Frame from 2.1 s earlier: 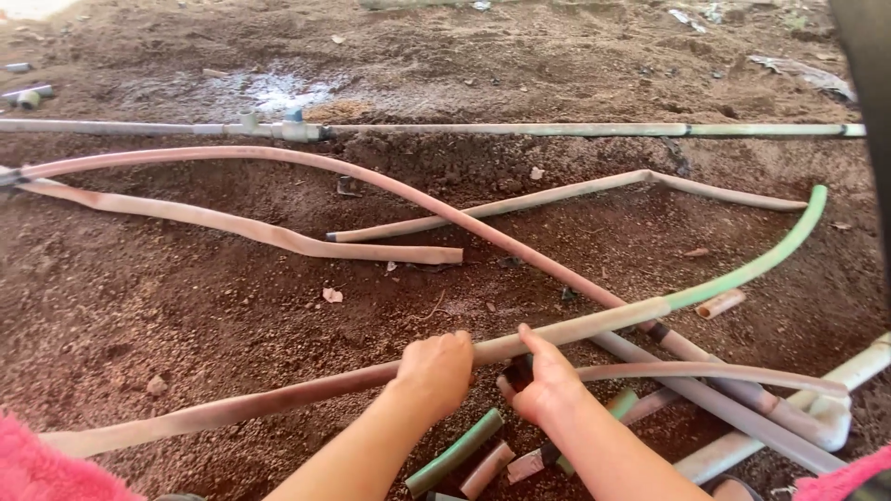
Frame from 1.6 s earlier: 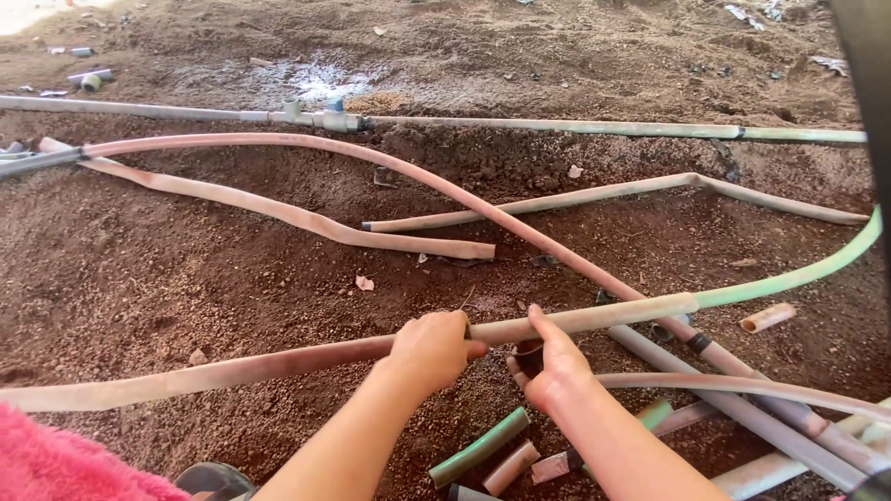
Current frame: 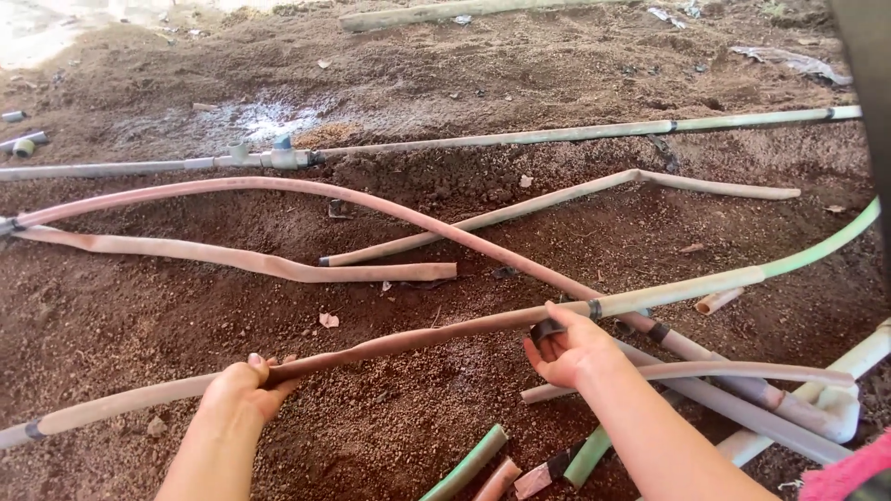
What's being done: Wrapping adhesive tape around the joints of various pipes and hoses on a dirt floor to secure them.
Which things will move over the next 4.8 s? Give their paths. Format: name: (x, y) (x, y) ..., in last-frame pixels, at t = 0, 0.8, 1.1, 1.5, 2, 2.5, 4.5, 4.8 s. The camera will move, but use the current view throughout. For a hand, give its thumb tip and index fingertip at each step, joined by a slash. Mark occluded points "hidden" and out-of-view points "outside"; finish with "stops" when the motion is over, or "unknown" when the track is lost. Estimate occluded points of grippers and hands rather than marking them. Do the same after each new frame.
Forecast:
long spliced tan hose with green end: (383, 345) (364, 318) (371, 325) (380, 330) (366, 324) (433, 271) (463, 231) (463, 231)
black tape roll: (547, 331) (524, 329) (477, 336) (481, 340) (509, 325) (609, 310) (553, 339) (471, 378)
left hand: (255, 366)/(243, 372) (386, 302)/(387, 304) (389, 306)/(402, 310) (394, 313)/(406, 320) (105, 417)/(107, 409) (249, 266)/(184, 292) outside/(165, 68) (325, 218)/(332, 250)
right hand: (552, 294)/(550, 321) (551, 287)/(524, 316) (494, 306)/(481, 320) (486, 305)/(481, 316) (505, 284)/(505, 285) (610, 285)/(604, 290) (556, 314)/(538, 318) (479, 395)/(476, 414)

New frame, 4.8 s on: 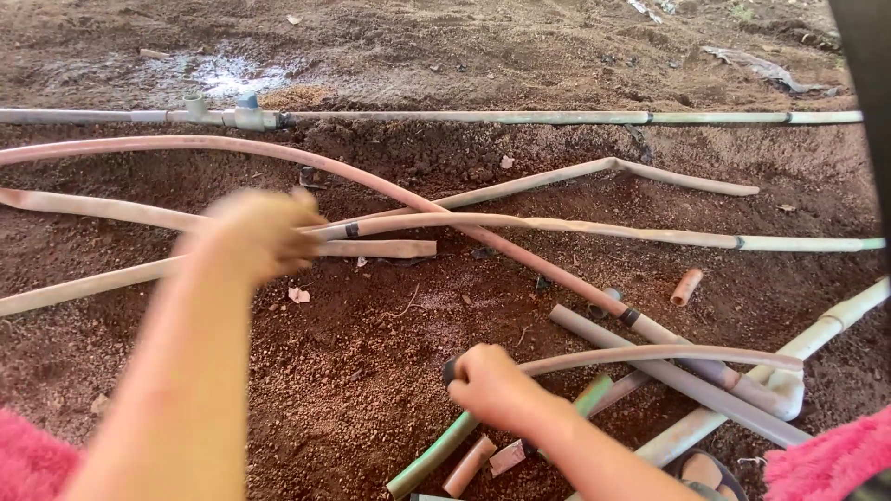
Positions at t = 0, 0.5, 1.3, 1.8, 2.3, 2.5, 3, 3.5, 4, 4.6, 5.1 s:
long spliced tan hose with green end: (452, 218) (452, 218) (460, 244) (464, 278) (459, 260) (459, 240) (473, 234) (466, 258) (450, 169) stops
black tape roll: (452, 372) (429, 369) stops
pink hose with white elbow fitting: (383, 186) (383, 186) (381, 203) (370, 216) (382, 200) (384, 190) (385, 203) (385, 203) (380, 164) (396, 171) (396, 171)
bent tan hose with black taped tip: (515, 185) (515, 185) (515, 185) (515, 185) (515, 185) (515, 185) (515, 185) (515, 185) (515, 185) (515, 185) (532, 134)
flattened tan hose: (181, 221) (181, 221) (181, 221) (181, 221) (181, 221) (181, 221) (181, 221) (181, 221) (181, 221) (271, 174) (273, 195)
left hand: (309, 198)/(314, 234) (415, 371)/(403, 380) (345, 263)/(337, 291) (304, 287)/(295, 290) (296, 264)/(295, 263) (296, 235)/(275, 243) (351, 235)/(343, 238) (326, 264)/(324, 284) (307, 215)/(278, 208) (371, 244)/(347, 212) (366, 280)/(345, 231)
right hand: (464, 390)/(459, 410) (571, 320)/(588, 287) (586, 343)/(588, 326) (573, 366)/(578, 334) (581, 322)/(578, 302) (568, 310)/(573, 293) (637, 259)/(626, 247) (561, 259)/(531, 292) (584, 205)/(583, 224) (576, 238)/(560, 252) (624, 255)/(608, 265)

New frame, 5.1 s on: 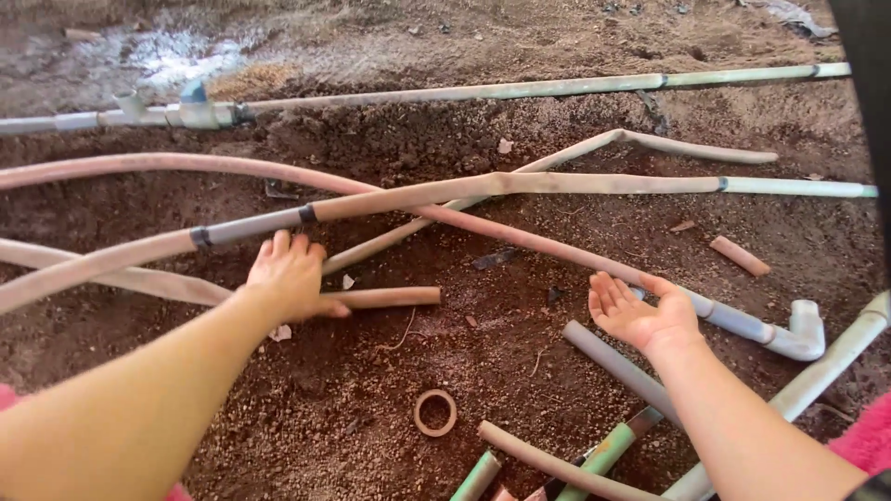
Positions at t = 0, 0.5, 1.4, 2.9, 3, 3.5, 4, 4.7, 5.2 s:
pink hose with white elbow fitting: (369, 191) (401, 199) (471, 285) (471, 285) (428, 266) (407, 202) (360, 178) stops
bent tan hose with black taped tip: (536, 167) (601, 225) (681, 341) outside outside outside (601, 413) (528, 371) (482, 416)
flattened tan hose: (174, 285) (186, 378) hidden hidden hidden hidden hidden hidden outside
left hand: (344, 316)/(315, 259) (400, 403)/(372, 351) (557, 469)/(510, 470) (425, 408)/(409, 382) (415, 415)/(401, 389) (418, 434)/(414, 402) (488, 358)/(464, 313) (427, 381)/(436, 360) (353, 434)/(366, 405)
right hand: (643, 273)/(622, 280) (701, 267)/(679, 266) (650, 340)/(673, 355) (746, 343)/(713, 321) (743, 334)/(703, 323) (756, 270)/(717, 269) (693, 317)/(675, 303) (672, 332)/(654, 317) (594, 335)/(574, 334)

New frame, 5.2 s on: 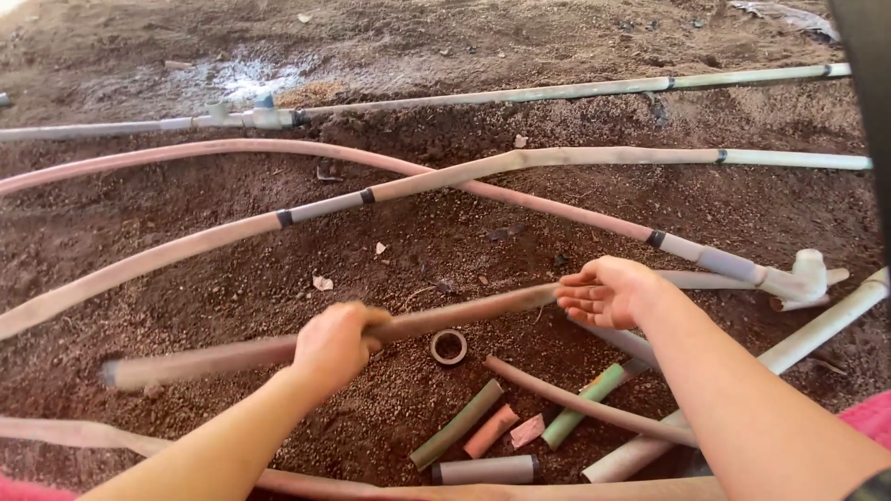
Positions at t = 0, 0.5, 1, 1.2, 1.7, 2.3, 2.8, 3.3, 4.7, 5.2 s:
bent tan hose with black taped tip: (473, 310) (475, 349) (476, 346) (482, 321) (473, 278) stops
flattened tan hose: (278, 480) (278, 480) (278, 480) (278, 480) (267, 489) (269, 416) (277, 405) (269, 384) (290, 365) (285, 353)
dark green hose offcut: (459, 424) (459, 424) (459, 424) (459, 424) (459, 424) (415, 361) (421, 336) stops
short pink hose offcut: (490, 431) (490, 431) (490, 431) (490, 431) (490, 431) (487, 351) (456, 348) stops
short grey pipe connector: (484, 470) (484, 470) (484, 470) (484, 470) (484, 470) (482, 374) (432, 388) stops
left hand: (377, 346)/(388, 327) (388, 388)/(411, 369) (379, 369)/(399, 353) (384, 332)/(395, 296) outside (437, 374)/(452, 354) (410, 394)/(410, 367) (432, 382)/(421, 360) (444, 342)/(450, 352) (426, 290)/(411, 335)
right hand: (583, 280)/(568, 284) (579, 307)/(593, 323) (531, 335)/(542, 323) (537, 341)/(539, 306) (584, 331)/(590, 337) (585, 315)/(585, 321) (540, 387)/(543, 353) (505, 358)/(519, 339) (465, 317)/(498, 362) (449, 332)/(458, 337)

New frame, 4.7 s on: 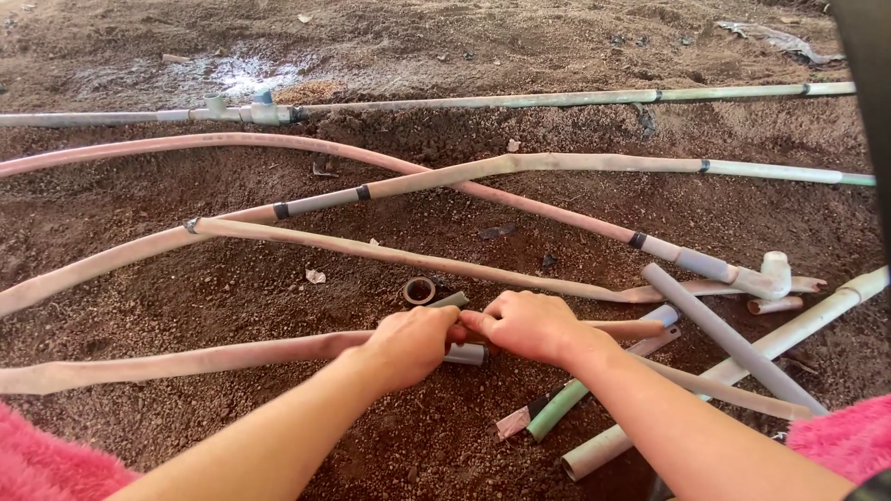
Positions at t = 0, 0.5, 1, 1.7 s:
left hand: (441, 335)/(447, 345) (425, 284)/(409, 328) (411, 298)/(402, 336) (417, 306)/(412, 340)
right hand: (464, 310)/(495, 355) (448, 323)/(455, 330) (430, 333)/(439, 341) (430, 334)/(431, 337)

